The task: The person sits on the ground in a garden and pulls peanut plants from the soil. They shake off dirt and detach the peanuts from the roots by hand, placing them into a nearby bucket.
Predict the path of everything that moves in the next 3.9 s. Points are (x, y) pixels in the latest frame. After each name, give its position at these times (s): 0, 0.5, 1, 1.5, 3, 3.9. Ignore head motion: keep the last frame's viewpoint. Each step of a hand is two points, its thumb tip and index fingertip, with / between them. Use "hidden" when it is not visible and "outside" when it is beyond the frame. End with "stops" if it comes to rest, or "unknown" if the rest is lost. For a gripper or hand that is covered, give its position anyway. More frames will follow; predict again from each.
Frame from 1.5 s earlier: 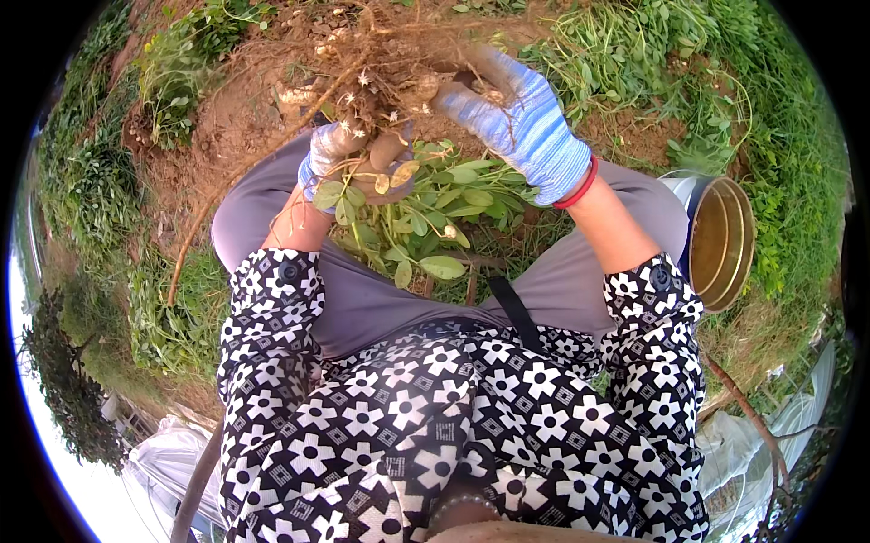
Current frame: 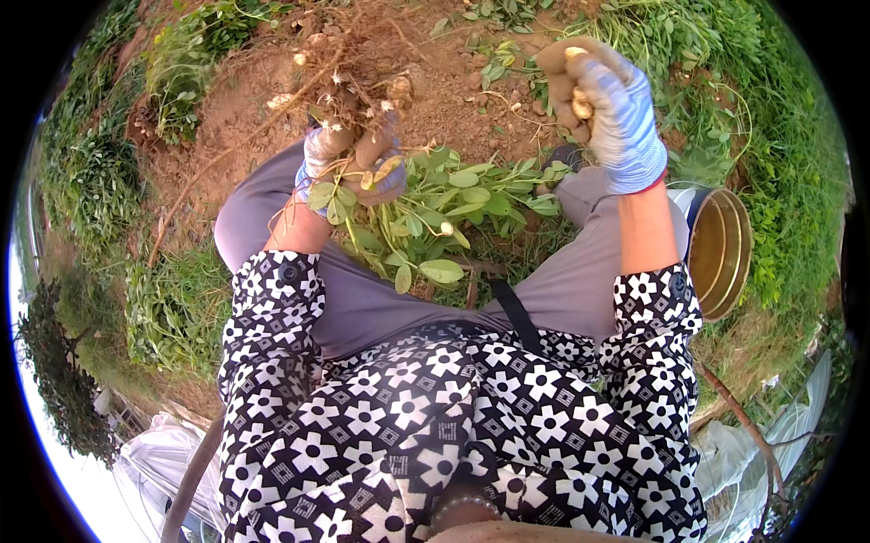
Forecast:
leafy peanut plant with long, soil-covered roots: (367, 152) (384, 147) (391, 154) (364, 179) (384, 160) (371, 166)
handful of dirt-covered peanut pods: (582, 100) (496, 107) (497, 110) hidden hidden hidden
left hand: (336, 129)/(392, 115) (353, 118)/(400, 106) (347, 127)/(399, 111) (334, 133)/(365, 131) (367, 119)/(385, 128) (373, 151)/(335, 183)
right hand: (559, 65)/(531, 63) (459, 110)/(452, 87) (440, 129)/(449, 96) (519, 160)/(516, 143) (450, 103)/(446, 67) (440, 99)/(418, 79)

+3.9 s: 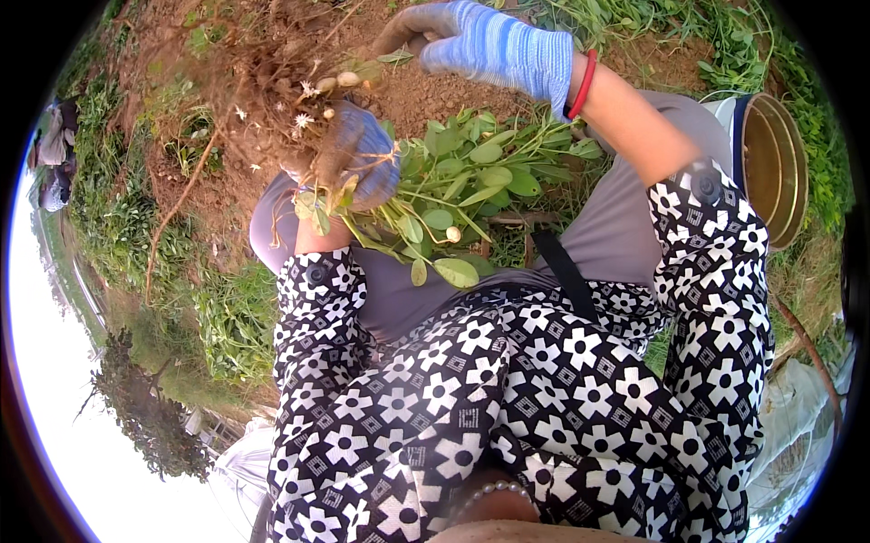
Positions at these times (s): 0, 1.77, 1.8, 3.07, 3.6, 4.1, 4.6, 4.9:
handful of pale peanut pods: hidden hidden hidden (467, 74) outside outside outside (490, 4)
left hand: (333, 150)/(317, 188) (397, 41)/(393, 50) (400, 41)/(394, 50) (421, 60)/(402, 57) (448, 84)/(414, 62) (444, 96)/(407, 57) (441, 98)/(402, 64) (441, 103)/(410, 64)
right hand: (408, 66)/(381, 54) outside outside (414, 82)/(425, 71) outside (456, 25)/(482, 5) outside (450, 20)/(444, 2)

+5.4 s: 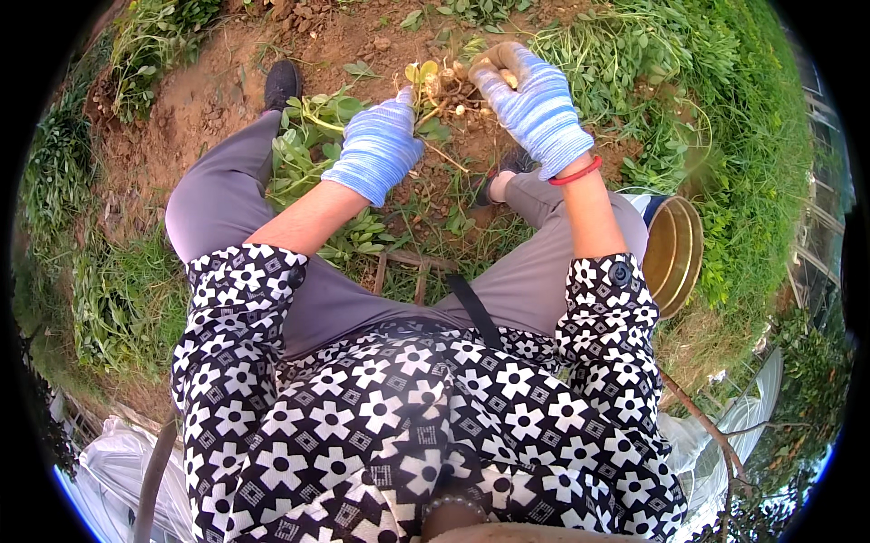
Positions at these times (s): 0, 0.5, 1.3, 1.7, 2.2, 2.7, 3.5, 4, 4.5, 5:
handful of pale peanut pods: (507, 77) (543, 63) (484, 106) (524, 103) (495, 110) (494, 95) (542, 81) (487, 82) (562, 75) (690, 167)
left hand: (412, 138)/(400, 93) (409, 136)/(399, 94) (413, 140)/(415, 111) (411, 142)/(400, 99) (410, 137)/(398, 90) (407, 132)/(395, 85) (409, 133)/(395, 86) (414, 141)/(405, 96) (415, 133)/(402, 86) (414, 126)/(411, 93)
right hand: (477, 71)/(480, 65) (563, 28)/(532, 17) (470, 117)/(466, 92) (497, 79)/(486, 76) (469, 127)/(466, 94) (463, 101)/(473, 85) (548, 48)/(517, 32) (465, 83)/(467, 67) (579, 36)/(550, 32) (701, 161)/(694, 149)

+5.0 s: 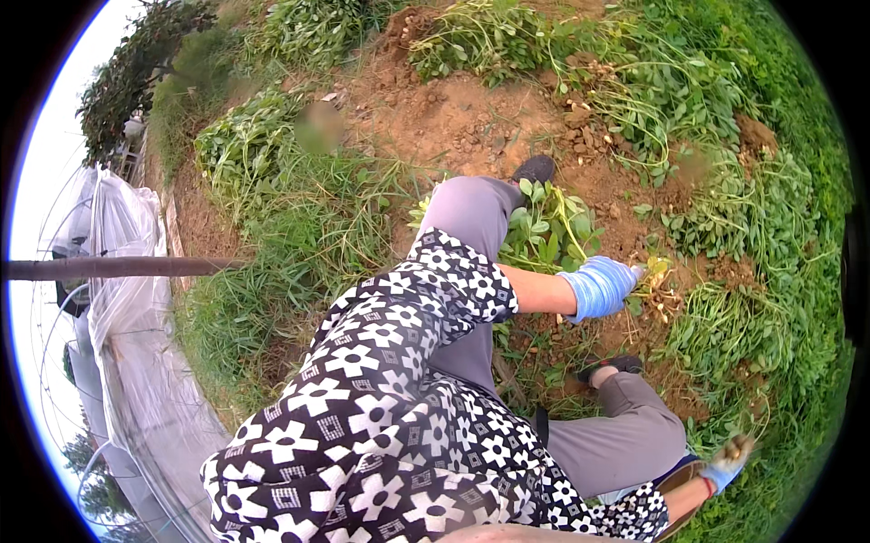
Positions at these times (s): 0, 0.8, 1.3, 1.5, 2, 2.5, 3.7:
small leafy peanut plant with pale pods: (595, 263) (603, 266) (600, 272) (608, 273) (606, 279) (603, 283) hidden
left hand: (618, 296)/(632, 273) (627, 304)/(641, 285) (630, 314)/(637, 299) (624, 307)/(638, 282) (614, 308)/(636, 280) (598, 314)/(635, 310) (570, 115)/(601, 114)
right hand: (746, 449)/(748, 438) (741, 401)/(751, 386) (664, 300)/(674, 285) (671, 303)/(676, 290) (768, 361)/(768, 350) (695, 322)/(691, 312) (740, 330)/(738, 321)

